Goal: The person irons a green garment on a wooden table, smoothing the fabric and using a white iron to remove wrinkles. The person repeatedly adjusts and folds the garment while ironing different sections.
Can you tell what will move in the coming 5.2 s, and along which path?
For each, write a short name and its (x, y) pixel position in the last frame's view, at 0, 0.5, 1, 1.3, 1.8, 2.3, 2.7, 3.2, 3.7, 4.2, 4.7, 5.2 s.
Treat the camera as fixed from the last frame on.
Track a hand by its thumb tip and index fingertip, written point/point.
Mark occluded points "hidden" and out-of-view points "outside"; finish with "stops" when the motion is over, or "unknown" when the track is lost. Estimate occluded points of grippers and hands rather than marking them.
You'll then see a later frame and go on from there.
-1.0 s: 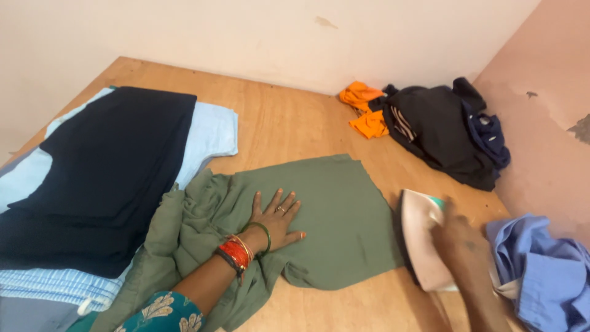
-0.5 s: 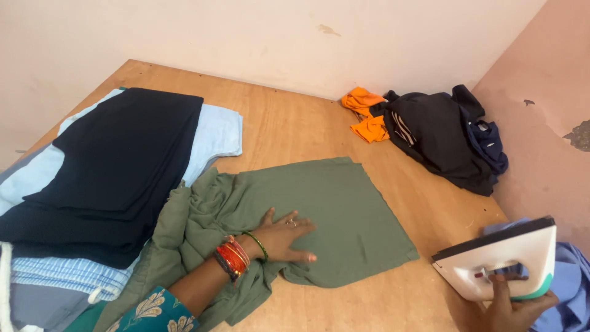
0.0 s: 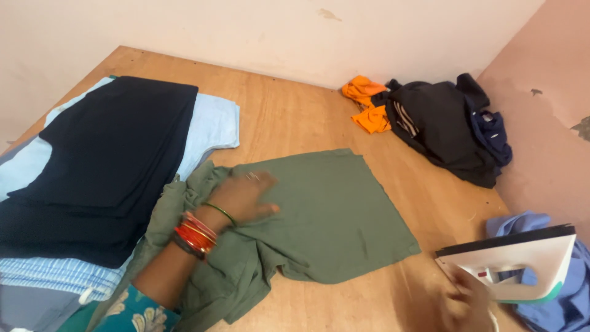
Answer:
olive green garment: (272, 226) (257, 217) (292, 199) (332, 203) (318, 196) (323, 186) (291, 186) (292, 183) (301, 188) (299, 195) (312, 189) (301, 191)
left hand: (275, 210)/(273, 181) (224, 190)/(209, 180) (286, 142)/(281, 128) (332, 171)/(324, 149) (264, 145)/(264, 142) (255, 133)/(263, 140) (245, 159)/(242, 150) (233, 166)/(225, 147) (246, 213)/(264, 216) (245, 217)/(256, 218) (231, 190)/(236, 181) (208, 206)/(218, 199)
right hand: (440, 264)/(471, 247) (297, 206)/(317, 175) (385, 166)/(384, 165) (480, 149)/(481, 135) (456, 162)/(466, 135) (405, 147)/(419, 110) (355, 207)/(336, 171) (365, 219)/(365, 187) (407, 202)/(399, 190) (401, 212)/(406, 189) (416, 211)/(428, 188) (414, 215)/(412, 197)

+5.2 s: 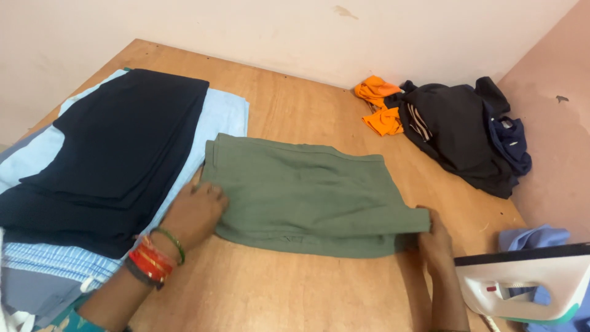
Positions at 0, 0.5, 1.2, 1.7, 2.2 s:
olive green garment: (304, 196) (313, 192) (370, 103) (306, 200) (296, 206)
left hand: (212, 207)/(222, 200) (228, 196)/(237, 186) (194, 58)/(208, 55) (253, 250)/(270, 228) (237, 238)/(255, 215)
right hand: (422, 224)/(420, 206) (442, 207)/(449, 181) (560, 121)/(564, 100) (380, 249)/(376, 212) (354, 232)/(361, 205)

